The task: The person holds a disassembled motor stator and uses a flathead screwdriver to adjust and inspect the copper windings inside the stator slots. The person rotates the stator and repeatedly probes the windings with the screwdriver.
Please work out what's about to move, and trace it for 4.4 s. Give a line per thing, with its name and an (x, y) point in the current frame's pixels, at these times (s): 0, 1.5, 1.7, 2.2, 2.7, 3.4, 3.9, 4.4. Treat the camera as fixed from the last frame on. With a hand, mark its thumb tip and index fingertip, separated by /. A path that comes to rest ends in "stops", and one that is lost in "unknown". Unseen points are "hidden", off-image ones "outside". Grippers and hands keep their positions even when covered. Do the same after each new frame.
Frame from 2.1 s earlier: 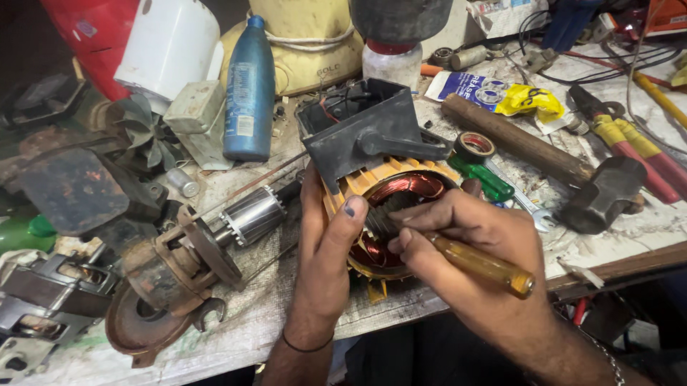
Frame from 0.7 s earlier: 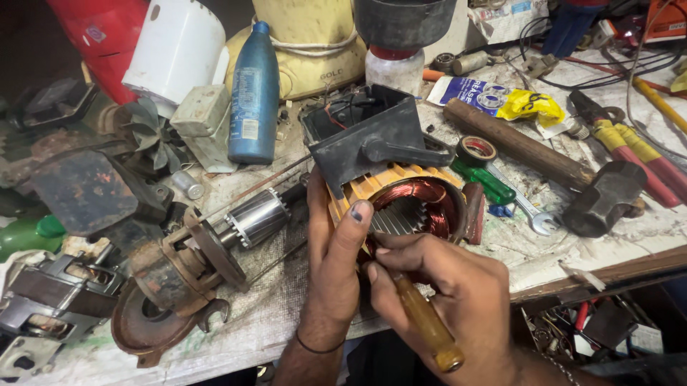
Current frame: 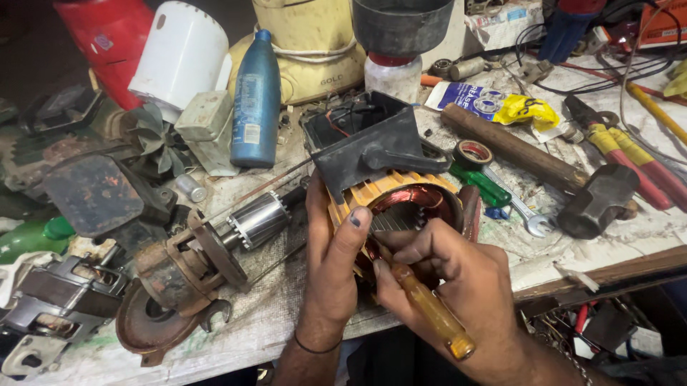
amber-handled flathead screwdriver: (420, 297) (440, 291) (440, 292) (436, 303) (419, 322) (458, 304) (433, 317) (465, 302)
left hand: (360, 211)/(343, 155) (363, 211)/(346, 152) (362, 211)/(345, 153) (366, 214)/(348, 155) (373, 220)/(340, 157) (373, 220)/(341, 154) (373, 220)/(339, 156) (362, 213)/(346, 154)
right hand: (379, 278)/(406, 264) (412, 295)/(413, 259) (408, 293)/(412, 257) (404, 293)/(405, 263) (394, 297)/(397, 274) (419, 286)/(416, 272) (402, 293)/(404, 273) (417, 297)/(425, 276)

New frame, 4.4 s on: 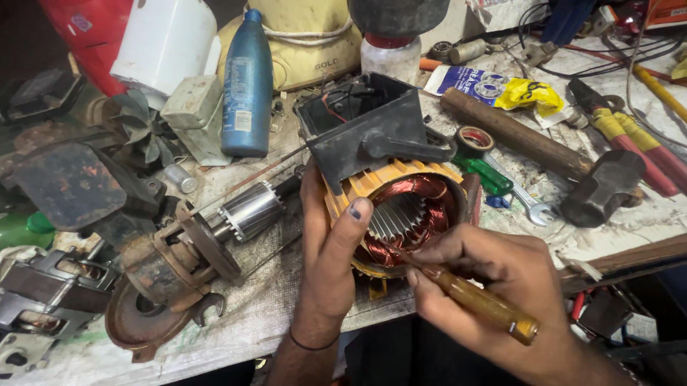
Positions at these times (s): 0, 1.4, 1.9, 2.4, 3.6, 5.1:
amber-handled flathead screwdriver: (466, 293) (477, 278) (470, 281) (458, 302) (480, 303) (466, 315)
left hand: (360, 203)/(343, 141) (364, 203)/(341, 141) (371, 204)/(340, 139) (374, 207)/(341, 144) (378, 220)/(339, 147) (388, 226)/(344, 147)
right hand: (416, 288)/(425, 267) (432, 266)/(435, 259) (422, 264)/(428, 259) (413, 271)/(424, 275) (433, 269)/(442, 270) (413, 281)/(425, 280)

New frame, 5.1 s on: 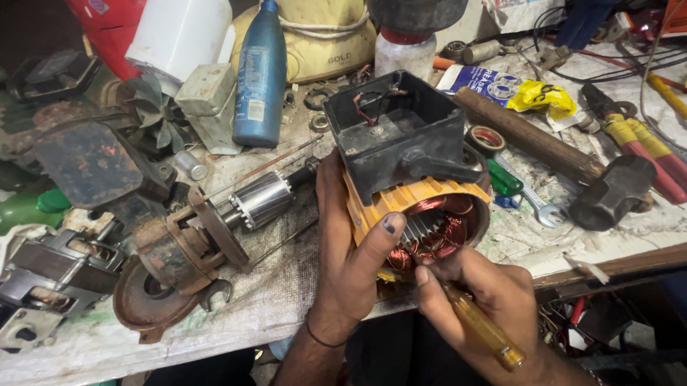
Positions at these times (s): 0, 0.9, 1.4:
amber-handled flathead screwdriver: (469, 313) (454, 319) (488, 304)
left hand: (399, 220)/(356, 141) (400, 222)/(346, 143) (398, 220)/(341, 145)
right hand: (418, 277)/(429, 277) (417, 281)/(431, 271) (446, 273)/(459, 275)

